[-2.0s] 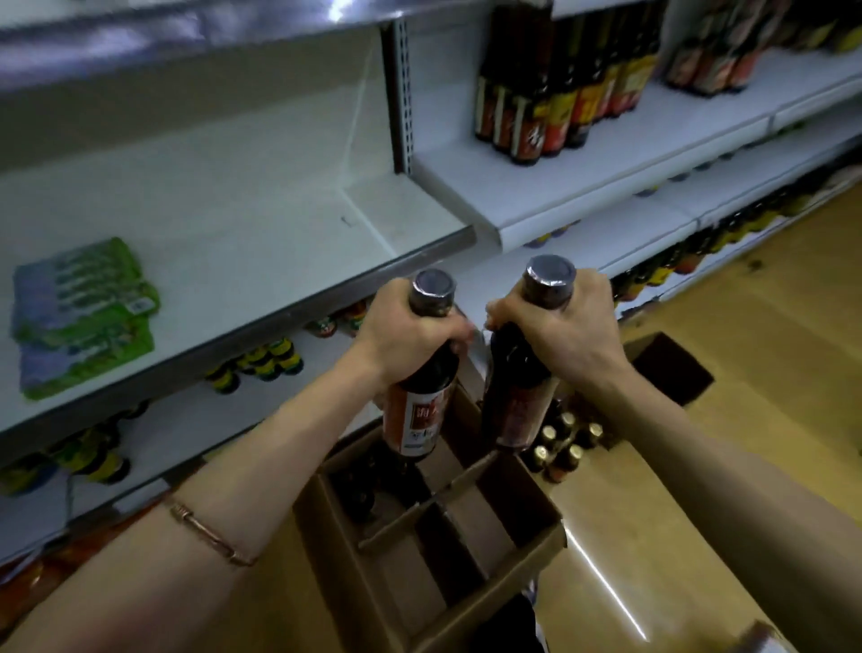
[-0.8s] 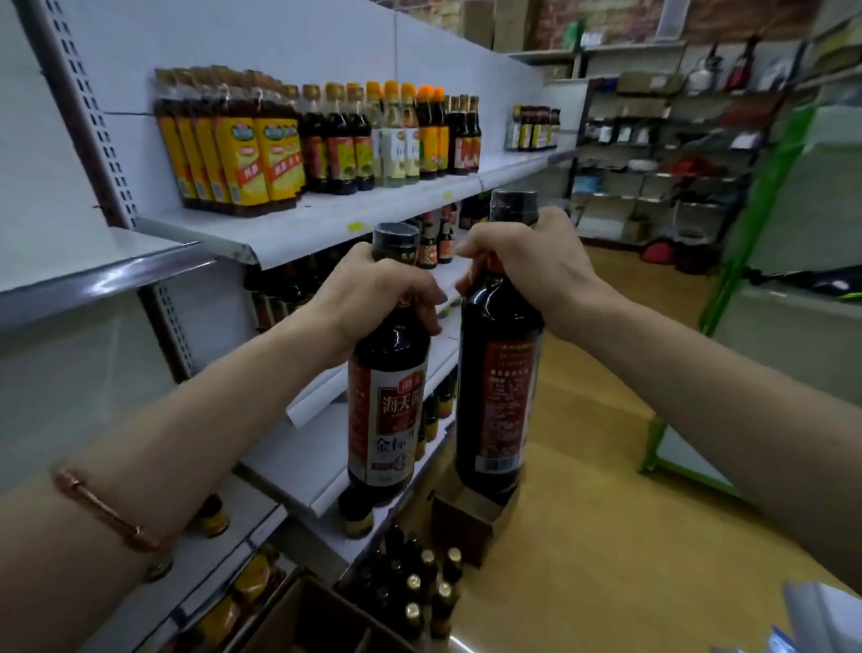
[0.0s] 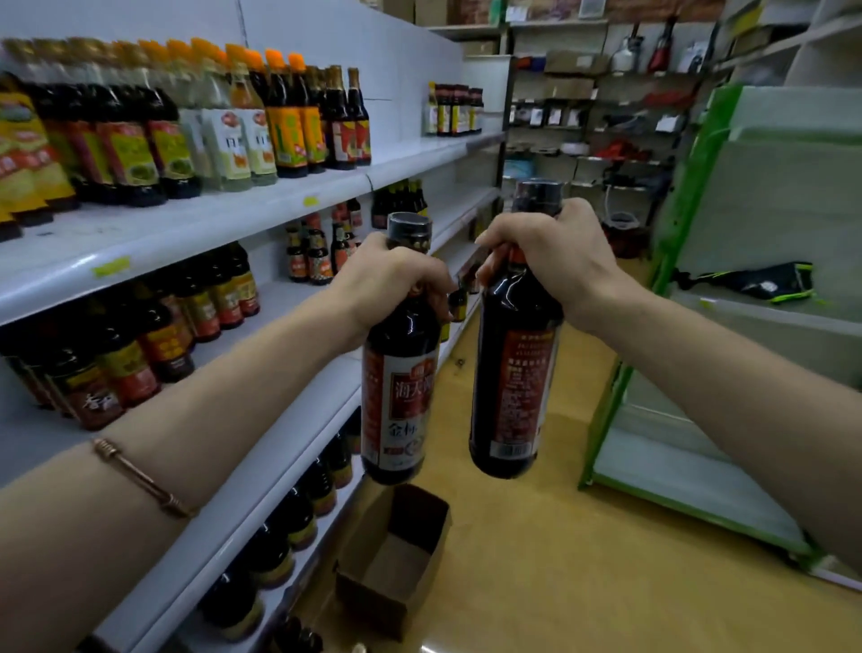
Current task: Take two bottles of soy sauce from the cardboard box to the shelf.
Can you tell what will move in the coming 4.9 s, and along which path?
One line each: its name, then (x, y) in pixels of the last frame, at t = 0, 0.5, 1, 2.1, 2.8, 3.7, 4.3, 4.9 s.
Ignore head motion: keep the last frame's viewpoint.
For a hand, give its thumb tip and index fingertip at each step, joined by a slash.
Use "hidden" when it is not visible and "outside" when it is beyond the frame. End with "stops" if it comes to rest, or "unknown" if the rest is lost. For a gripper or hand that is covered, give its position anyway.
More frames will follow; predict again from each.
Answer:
soy sauce bottle with red and white label: (400, 366) (476, 226) (535, 199) (457, 122) (404, 107) (369, 120) (363, 118) (343, 119)
soy sauce bottle with red and white label: (516, 350) (546, 228) (578, 198) (479, 121) (412, 108) (369, 120) (369, 119) (354, 119)
left hand: (447, 285)/(436, 299) (511, 189)/(504, 194) (553, 176)/(550, 179) (461, 99)/(464, 101) (400, 83)/(408, 84) (367, 87)/(359, 93) (372, 116)/(348, 91) (350, 119)/(333, 105)
right hand: (480, 234)/(485, 263) (530, 154)/(532, 171) (569, 149)/(573, 159) (467, 84)/(472, 91) (401, 74)/(406, 79) (358, 85)/(359, 91) (359, 89)/(361, 94) (353, 107)/(345, 90)

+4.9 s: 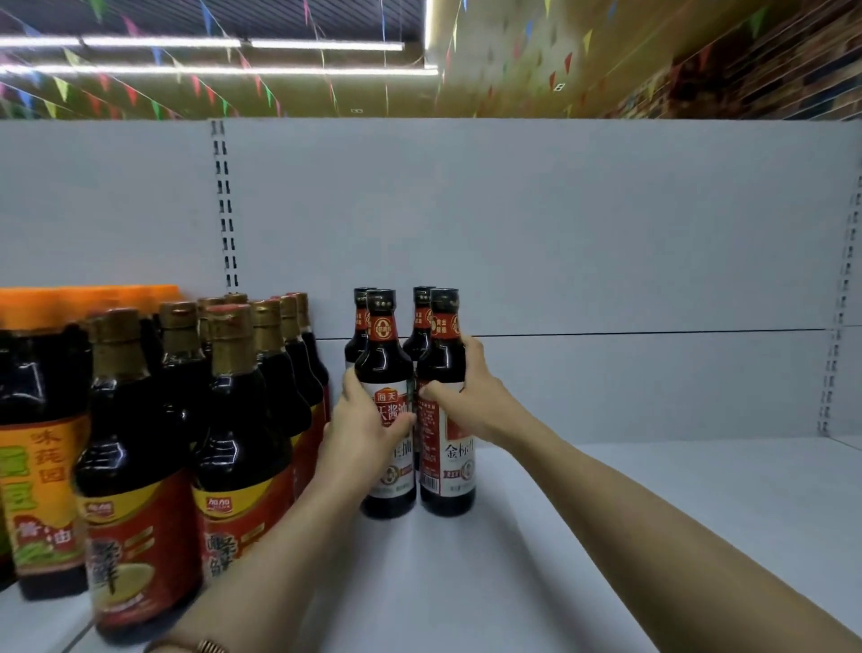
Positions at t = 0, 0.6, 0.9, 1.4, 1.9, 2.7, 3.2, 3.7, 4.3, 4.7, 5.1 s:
soy sauce bottle with red and white label: (385, 409) (372, 406) (370, 405) (370, 401) (369, 402) (366, 401) (366, 401) hidden hidden hidden hidden
soy sauce bottle with red and white label: (446, 409) (443, 406) (438, 404) (435, 401) (435, 399) (432, 390) (432, 390) hidden hidden hidden hidden
left hand: (413, 412)/(374, 372) (391, 410)/(340, 381) (389, 407)/(340, 370) (389, 404)/(340, 368) (387, 402)/(346, 376) (324, 555)/(323, 528) unknown
right hand: (422, 384)/(446, 333) (423, 412)/(450, 334) (410, 411)/(444, 336) (402, 408)/(439, 333) (403, 407)/(443, 332) (355, 506)/(358, 455) unknown

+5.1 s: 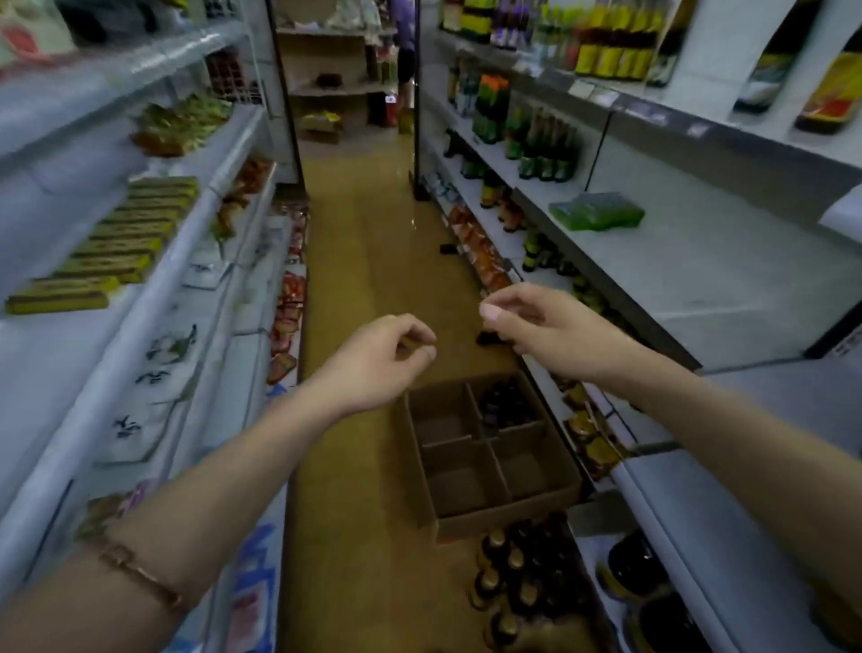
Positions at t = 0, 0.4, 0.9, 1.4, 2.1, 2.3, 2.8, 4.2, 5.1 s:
soy sauce bottle with red and white label: hidden hidden hidden (494, 392) (494, 392) (494, 392) (493, 391) (491, 382) (522, 266)
soy sauce bottle with red and white label: hidden hidden hidden (502, 417) (502, 417) (502, 417) (503, 413) (501, 406) (528, 281)
left hand: (437, 345)/(441, 338) (450, 246)/(451, 244) (494, 243)/(498, 244) (515, 280)/(521, 284) (501, 346)/(514, 351) (499, 360)/(514, 366) (489, 392)/(502, 391) (499, 389)/(495, 388) (542, 267)/(535, 276)
right hand: (476, 303)/(474, 303) (478, 197)/(476, 205) (514, 220)/(523, 230) (530, 266)/(542, 278) (513, 353)/(526, 367) (510, 366)/(522, 379) (498, 404)/(520, 415) (503, 396)/(513, 400) (548, 262)/(548, 278)

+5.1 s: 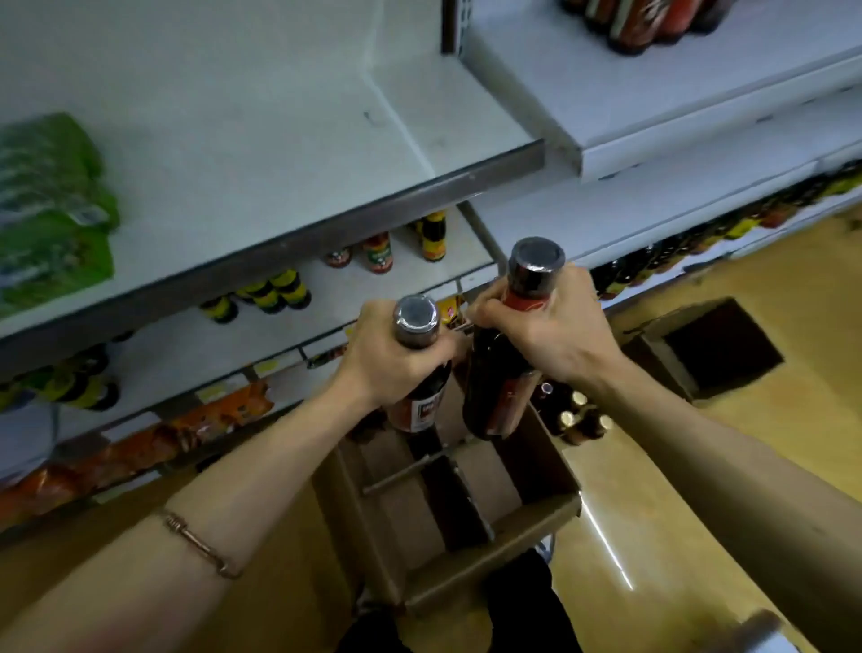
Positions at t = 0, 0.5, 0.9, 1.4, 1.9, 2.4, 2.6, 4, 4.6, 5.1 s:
soy sauce bottle with red and white label: (419, 380) (602, 375) hidden hidden hidden outside outside outside outside outside
soy sauce bottle with red and white label: (506, 361) outside hidden hidden hidden hidden outside outside outside outside
left hand: (457, 325)/(435, 349) outside unknown

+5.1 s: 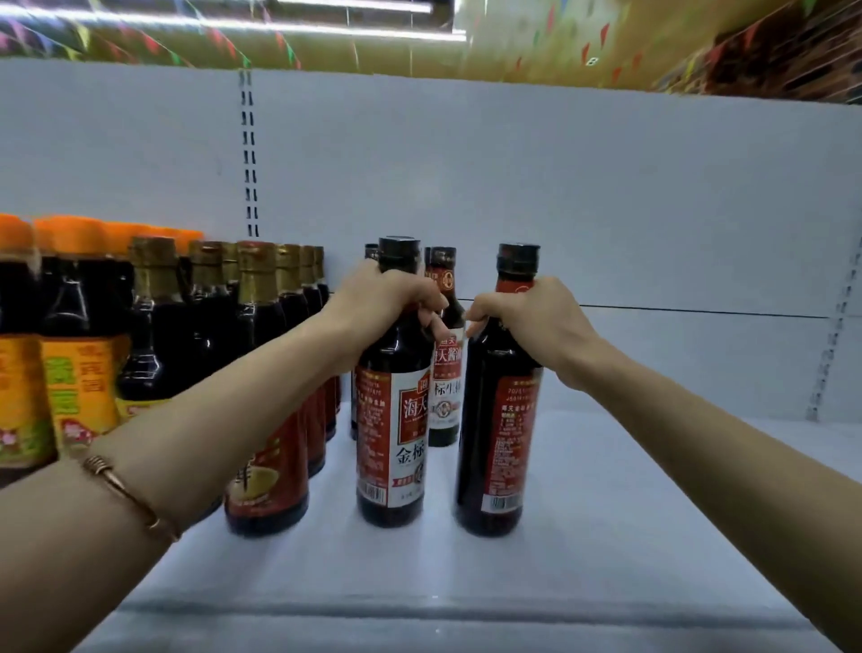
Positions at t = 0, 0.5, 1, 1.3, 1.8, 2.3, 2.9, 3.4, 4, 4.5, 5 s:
soy sauce bottle with red and white label: (393, 397) (404, 385) (409, 384) (413, 383) (381, 382) (378, 378) (373, 371) (374, 366) (372, 364) (381, 369) (381, 369)
soy sauce bottle with red and white label: (500, 404) (474, 383) (471, 379) (488, 379) (483, 382) (473, 381) (455, 376) (441, 369) (442, 367) (455, 373) (455, 373)
left hand: (440, 307)/(431, 325) (435, 315)/(424, 329) (438, 283)/(419, 284) (450, 283)/(402, 291) (408, 305)/(367, 287) (411, 399)/(366, 339) (392, 389)/(353, 334) (391, 385)/(348, 336) (390, 387)/(353, 347) (405, 458)/(394, 416) outside
right hand: (466, 306)/(472, 326) (438, 297)/(446, 319) (434, 292)/(438, 317) (461, 290)/(464, 325) (451, 300)/(468, 304) (454, 402)/(476, 312) (435, 401)/(465, 301) (415, 395)/(451, 305) (414, 394)/(458, 303) (454, 398)/(463, 355) outside

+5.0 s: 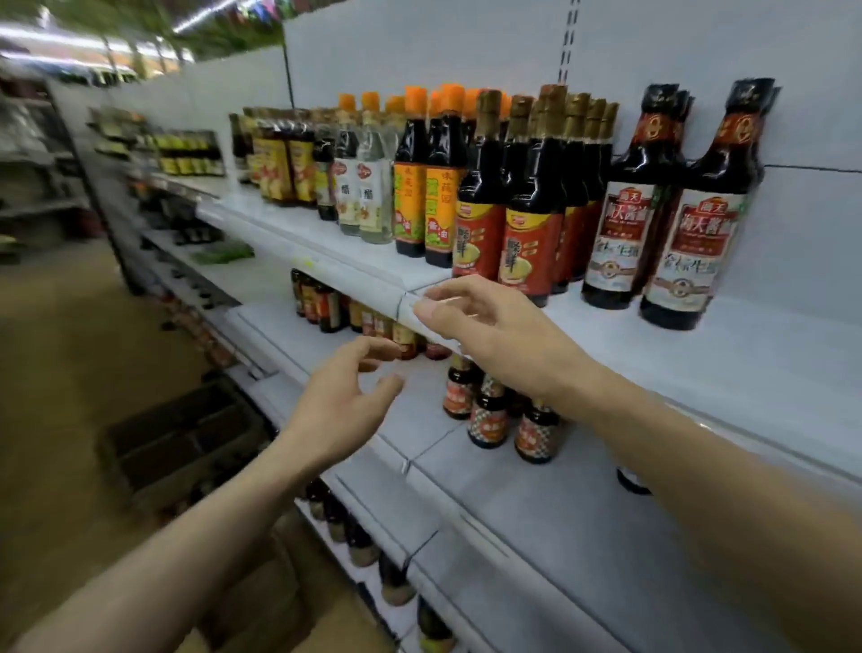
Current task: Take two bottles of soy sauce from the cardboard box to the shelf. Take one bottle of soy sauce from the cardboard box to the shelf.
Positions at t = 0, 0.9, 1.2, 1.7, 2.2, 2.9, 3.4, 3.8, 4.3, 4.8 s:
dark soy sauce bottle with black cap: hidden hidden hidden hidden hidden hidden hidden (207, 380) (207, 380) (215, 396)
dark soy sauce bottle with black cap: hidden hidden hidden hidden hidden hidden hidden (201, 365) (201, 365) (213, 385)
left hand: (404, 364)/(404, 342) outside outside outside outside (90, 252)/(99, 254) (151, 294)/(158, 298) (174, 326)/(186, 327) (201, 379)/(218, 375) (211, 401)/(220, 400)
right hand: (412, 299)/(420, 291) outside outside outside outside (90, 228)/(107, 235) (150, 275)/(163, 283) (173, 316)/(184, 323) (203, 379)/(214, 386) (217, 399)/(229, 400)

